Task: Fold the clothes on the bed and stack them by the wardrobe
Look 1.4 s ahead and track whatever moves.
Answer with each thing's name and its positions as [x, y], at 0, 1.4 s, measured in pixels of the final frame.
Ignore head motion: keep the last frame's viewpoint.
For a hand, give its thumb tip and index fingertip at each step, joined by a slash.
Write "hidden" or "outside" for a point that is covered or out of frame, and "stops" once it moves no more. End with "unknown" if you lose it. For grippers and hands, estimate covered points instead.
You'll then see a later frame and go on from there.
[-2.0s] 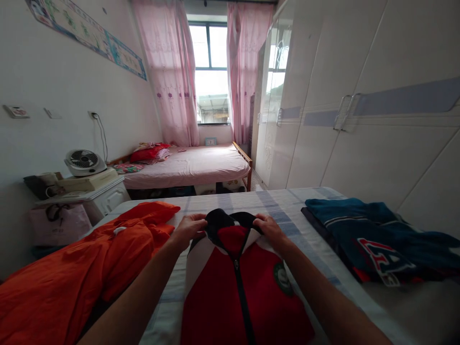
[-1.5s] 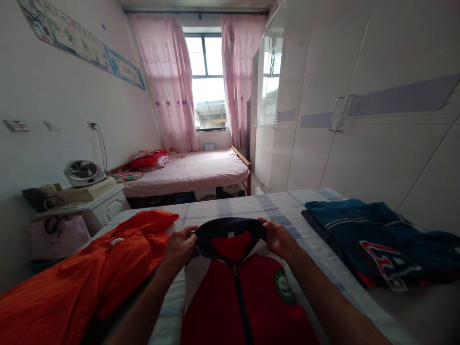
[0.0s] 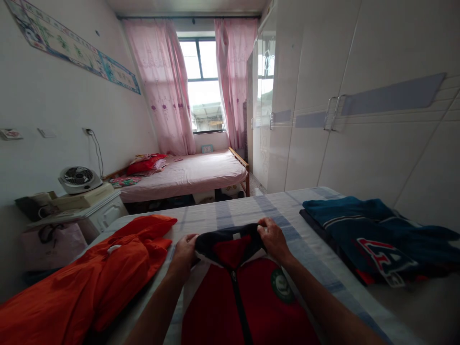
left hand: [201, 234]/[201, 232] [214, 290]/[213, 263]
right hand: [261, 226]/[257, 225] [262, 243]/[252, 251]

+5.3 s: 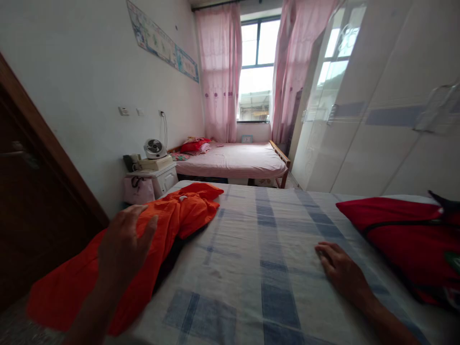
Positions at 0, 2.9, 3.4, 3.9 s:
orange hooded jacket: [147, 240] [267, 280] [270, 278] [264, 232]
left hand: [156, 221]/[149, 208] [201, 234]/[195, 220] unknown
right hand: [323, 255]/[315, 250] [374, 234]/[371, 222] [364, 253]/[353, 248] [369, 195]/[365, 186]

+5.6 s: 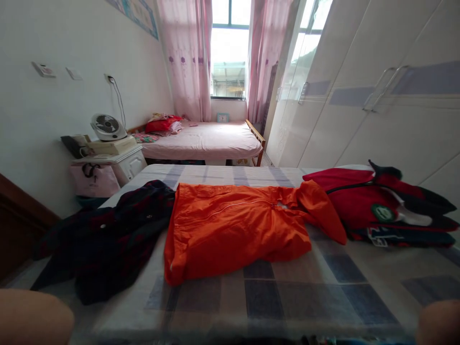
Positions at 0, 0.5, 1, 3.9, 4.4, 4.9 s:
orange hooded jacket: [241, 228] [241, 228] [241, 228] [237, 213] [229, 214] [237, 234]

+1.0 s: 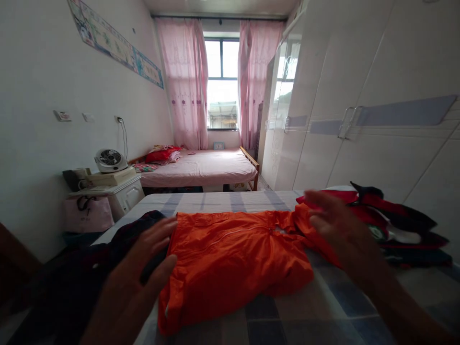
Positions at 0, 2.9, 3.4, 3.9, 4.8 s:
orange hooded jacket: [237, 261] [234, 242] [226, 244] [235, 267] [229, 245]
left hand: [172, 260]/[173, 240] [168, 255]/[167, 259] [160, 246]/[168, 242] [177, 225]/[179, 223] [183, 201]/[183, 192]
right hand: [318, 220]/[311, 199] [312, 226]/[306, 221] [276, 217]/[273, 217] [299, 212]/[292, 208] [273, 198]/[272, 189]

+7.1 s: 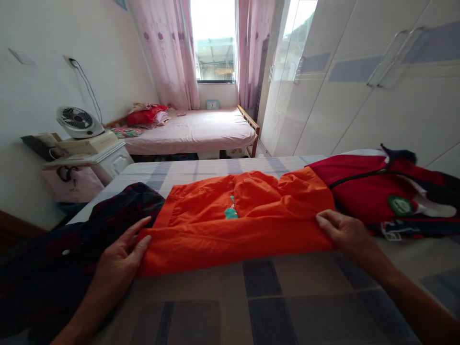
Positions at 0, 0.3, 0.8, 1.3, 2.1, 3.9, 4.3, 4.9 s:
orange hooded jacket: [234, 222] [236, 226] [243, 224] [245, 222] [237, 226] [238, 225] [233, 223] [230, 220]
left hand: [155, 233]/[150, 217] [161, 252]/[166, 228] [190, 236]/[195, 223] [250, 176]/[248, 173] unknown
right hand: [314, 217]/[313, 223] [308, 229]/[304, 226] [285, 237]/[283, 241] [285, 237]/[283, 241] [284, 235]/[282, 238] [259, 182]/[254, 180] [250, 170]/[251, 181] [242, 185]/[243, 188]

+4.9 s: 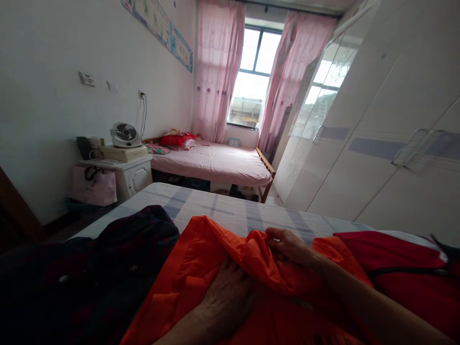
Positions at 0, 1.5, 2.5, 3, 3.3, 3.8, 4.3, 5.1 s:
orange hooded jacket: [248, 286] [260, 289] [259, 278] [264, 302] [265, 306] [265, 301] [273, 296] [272, 306]
left hand: [258, 293]/[266, 272] [227, 235]/[230, 227] [199, 231]/[202, 235] [191, 260]/[195, 264] [186, 261]/[194, 262] [249, 228]/[246, 228] unknown
right hand: [267, 242]/[267, 245] [291, 239]/[289, 237] [312, 242]/[303, 239] [322, 285]/[319, 288] [322, 288]/[322, 294] [317, 285]/[308, 277] [320, 285]/[313, 280] [316, 286]/[307, 260]

